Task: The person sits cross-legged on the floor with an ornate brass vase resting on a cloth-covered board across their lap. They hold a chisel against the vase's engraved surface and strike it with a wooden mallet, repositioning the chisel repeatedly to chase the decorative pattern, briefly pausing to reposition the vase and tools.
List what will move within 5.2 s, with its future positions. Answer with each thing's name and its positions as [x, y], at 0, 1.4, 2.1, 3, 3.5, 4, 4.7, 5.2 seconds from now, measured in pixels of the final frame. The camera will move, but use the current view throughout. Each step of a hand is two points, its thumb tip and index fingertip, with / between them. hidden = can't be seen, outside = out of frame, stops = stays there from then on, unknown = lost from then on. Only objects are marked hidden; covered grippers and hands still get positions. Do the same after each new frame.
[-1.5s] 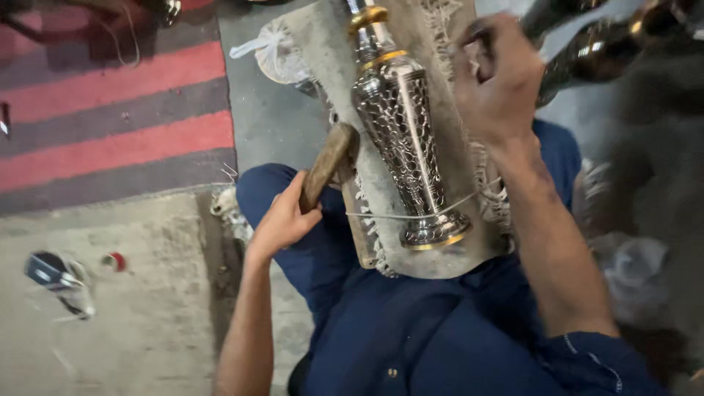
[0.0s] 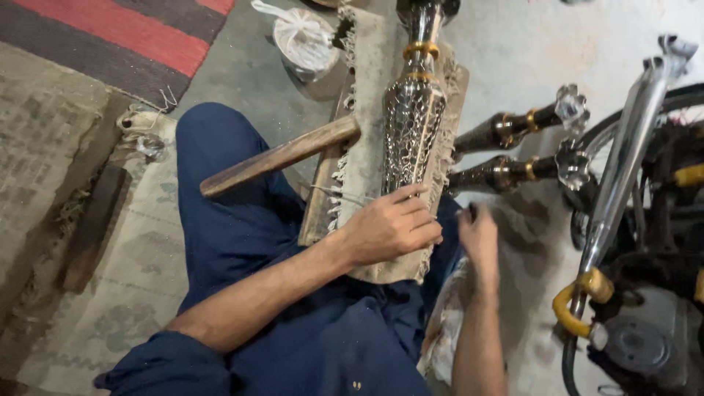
wooden mallet stick: [282, 156] [315, 133] [357, 108] [360, 96] [347, 70] [351, 95] [333, 94] [272, 76]
small dark metal chisel: [473, 212] [431, 118] [428, 117] [429, 121] [430, 119] [425, 118] [421, 117] [454, 120]
engraved metal vase with gold bands: [415, 116] [418, 133] stops
left hand: [434, 242]/[426, 235] [341, 180]/[333, 142] [332, 136]/[366, 83] [324, 115]/[373, 64] [330, 107]/[368, 55] [309, 112]/[356, 69] [297, 111]/[343, 66] [324, 131]/[312, 80]
right hand: [459, 191]/[467, 187] [429, 135]/[432, 105] [426, 135]/[429, 111] [425, 139]/[427, 113] [432, 135]/[432, 108] [424, 140]/[423, 111] [423, 133]/[418, 104] [447, 131]/[450, 113]

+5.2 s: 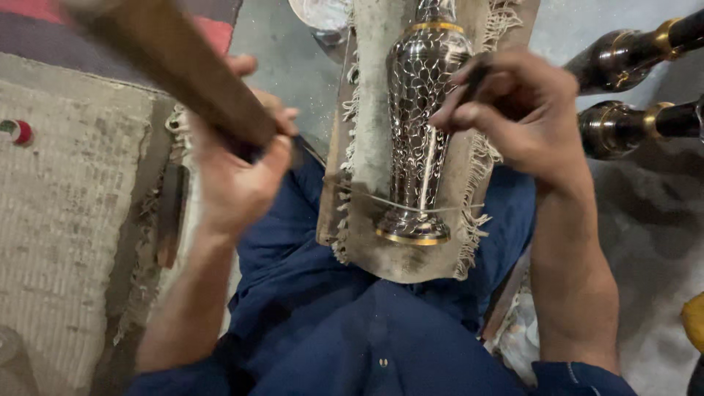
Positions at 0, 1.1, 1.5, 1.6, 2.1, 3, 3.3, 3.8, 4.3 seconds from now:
wooden mallet stick: [198, 82] [293, 112] [304, 119] [306, 117] [272, 106] [302, 107] [302, 108] [275, 103] [287, 122]
small dark metal chisel: [470, 90] [413, 110] [412, 111] [412, 111] [415, 115] [415, 118] [414, 117] [416, 118] [404, 109]
left hand: [286, 134]/[248, 76] [287, 164]/[268, 103] [292, 157]/[288, 101] [278, 153]/[280, 87] [283, 143]/[267, 80] [285, 138]/[284, 83] [277, 137]/[282, 73] [287, 133]/[281, 70] [299, 150]/[267, 94]
right hand: [461, 108]/[463, 80] [423, 134]/[415, 95] [419, 136]/[408, 100] [420, 136]/[415, 105] [421, 135]/[409, 94] [428, 137]/[404, 105] [429, 132]/[405, 108] [427, 131]/[406, 99] [415, 129]/[395, 94]

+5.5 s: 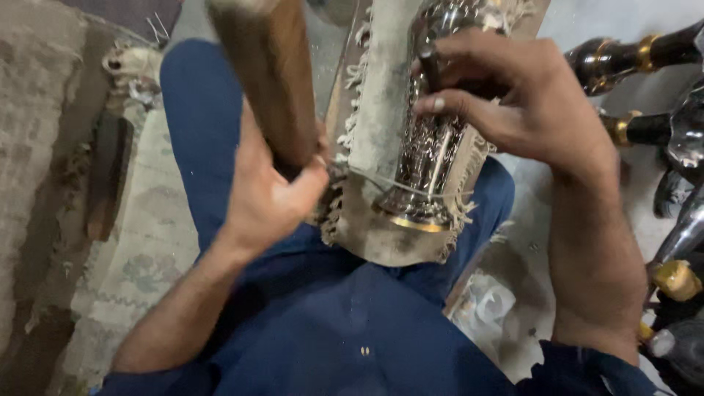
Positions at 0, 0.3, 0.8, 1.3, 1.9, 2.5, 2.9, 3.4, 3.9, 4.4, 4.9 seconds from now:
wooden mallet stick: [280, 105] [298, 86] [299, 80] [304, 77] [307, 69] [298, 60] [312, 60] [309, 50] [268, 43] [260, 45] [280, 40]
small dark metal chisel: [431, 73] [427, 72] [427, 76] [432, 66] [430, 64] [431, 59] [432, 65] [434, 59] [435, 65] [473, 55] [479, 46]
left hand: [317, 159]/[291, 104] [293, 144]/[276, 74] [276, 121]/[288, 41] [297, 139]/[285, 57] [280, 112]/[293, 34] [272, 96]/[284, 26] [274, 101]/[294, 28] [284, 90]/[287, 20] [293, 89]/[274, 10] [278, 86]/[258, 12] [329, 98]/[310, 37]
right hand: [435, 97]/[430, 56] [434, 97]/[423, 55] [434, 102]/[425, 56] [433, 93]/[436, 41] [435, 93]/[432, 40] [435, 87]/[436, 41] [436, 89]/[437, 38] [439, 90]/[437, 43] [435, 89]/[435, 42] [462, 76]/[475, 25] [463, 74]/[480, 16]

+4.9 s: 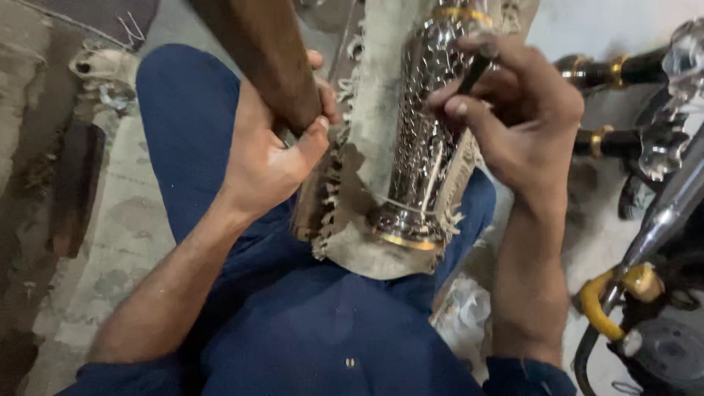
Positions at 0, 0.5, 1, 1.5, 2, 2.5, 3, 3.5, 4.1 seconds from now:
wooden mallet stick: [275, 66] [302, 39] [321, 28] [337, 29] [329, 9] [303, 7] [306, 44] [308, 52] [274, 104]
small dark metal chisel: [472, 77] [476, 78] [475, 78] [475, 80] [472, 81] [473, 81] [457, 69] hidden hidden
left hand: [324, 122]/[306, 65] [298, 86]/outside [293, 59]/[308, 0] [283, 30]/outside [289, 40]/outside [300, 40]/outside [295, 92]/[292, 4] [278, 97]/[319, 10] [273, 136]/[285, 81]
right hand: [455, 102]/[473, 49] [456, 99]/[486, 58] [453, 97]/[482, 56] [455, 97]/[477, 54] [454, 100]/[474, 61] [457, 100]/[472, 65] [451, 98]/[459, 41] [439, 107]/[456, 53] [518, 64]/[567, 54]

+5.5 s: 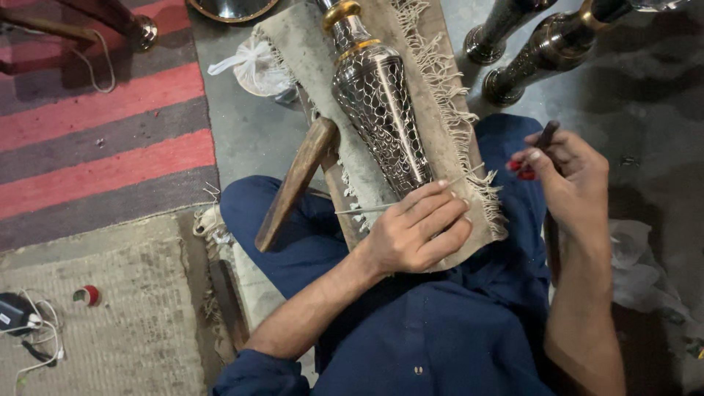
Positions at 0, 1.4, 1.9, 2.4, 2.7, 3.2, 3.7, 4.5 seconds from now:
wooden mallet stick: [295, 184] [300, 199] [296, 179] [287, 176] [257, 193] [265, 181] [298, 164] [256, 180]
small dark metal chisel: [539, 146] [378, 127] [375, 134] [374, 125] [375, 128] [374, 129] [382, 125] [380, 125]
left hand: [462, 225]/[466, 223] [326, 233]/[288, 193] [295, 217]/[264, 171] [300, 215]/[266, 174] [290, 210]/[237, 169] [286, 205]/[257, 167] [287, 200]/[259, 159] [288, 193]/[255, 162]
right hand: [532, 151]/[531, 142] [395, 144]/[366, 113] [400, 145]/[373, 125] [391, 138]/[373, 113] [393, 142]/[372, 118] [390, 139]/[363, 114] [391, 141]/[375, 119] [396, 138]/[375, 116]

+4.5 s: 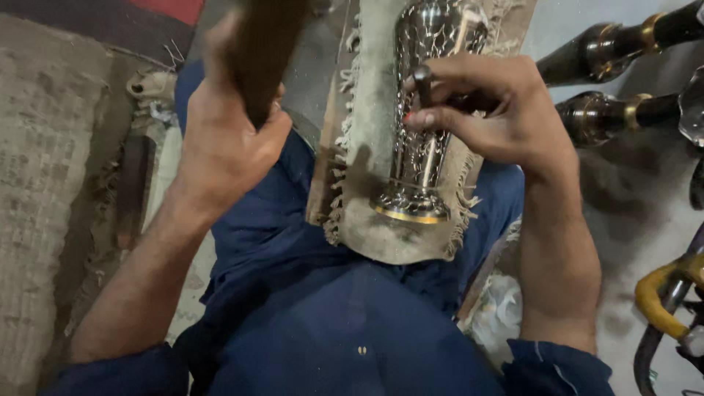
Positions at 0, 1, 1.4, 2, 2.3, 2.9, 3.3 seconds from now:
wooden mallet stick: [264, 61] [275, 84] [290, 104] [283, 102] [283, 102] [290, 101] [318, 40]
small dark metal chisel: [424, 90] [529, 55] [555, 66] [525, 181] [528, 164] [459, 109] [465, 106]
engraved metal vase with gold bands: [431, 86] [431, 86] [431, 86] [432, 69] [429, 64] [418, 70] [418, 70]
left hand: [287, 100]/[281, 34] [271, 121]/[268, 57] [293, 128]/[304, 72] [448, 232]/[464, 226] [434, 237]/[443, 238] [283, 137]/[282, 96] [278, 84]/[302, 1]
right hand: [429, 113]/[425, 77] [502, 76]/[516, 51] [514, 75]/[533, 81] [542, 173]/[539, 170] [525, 160]/[545, 149] [442, 112]/[475, 88] [451, 111]/[483, 90]

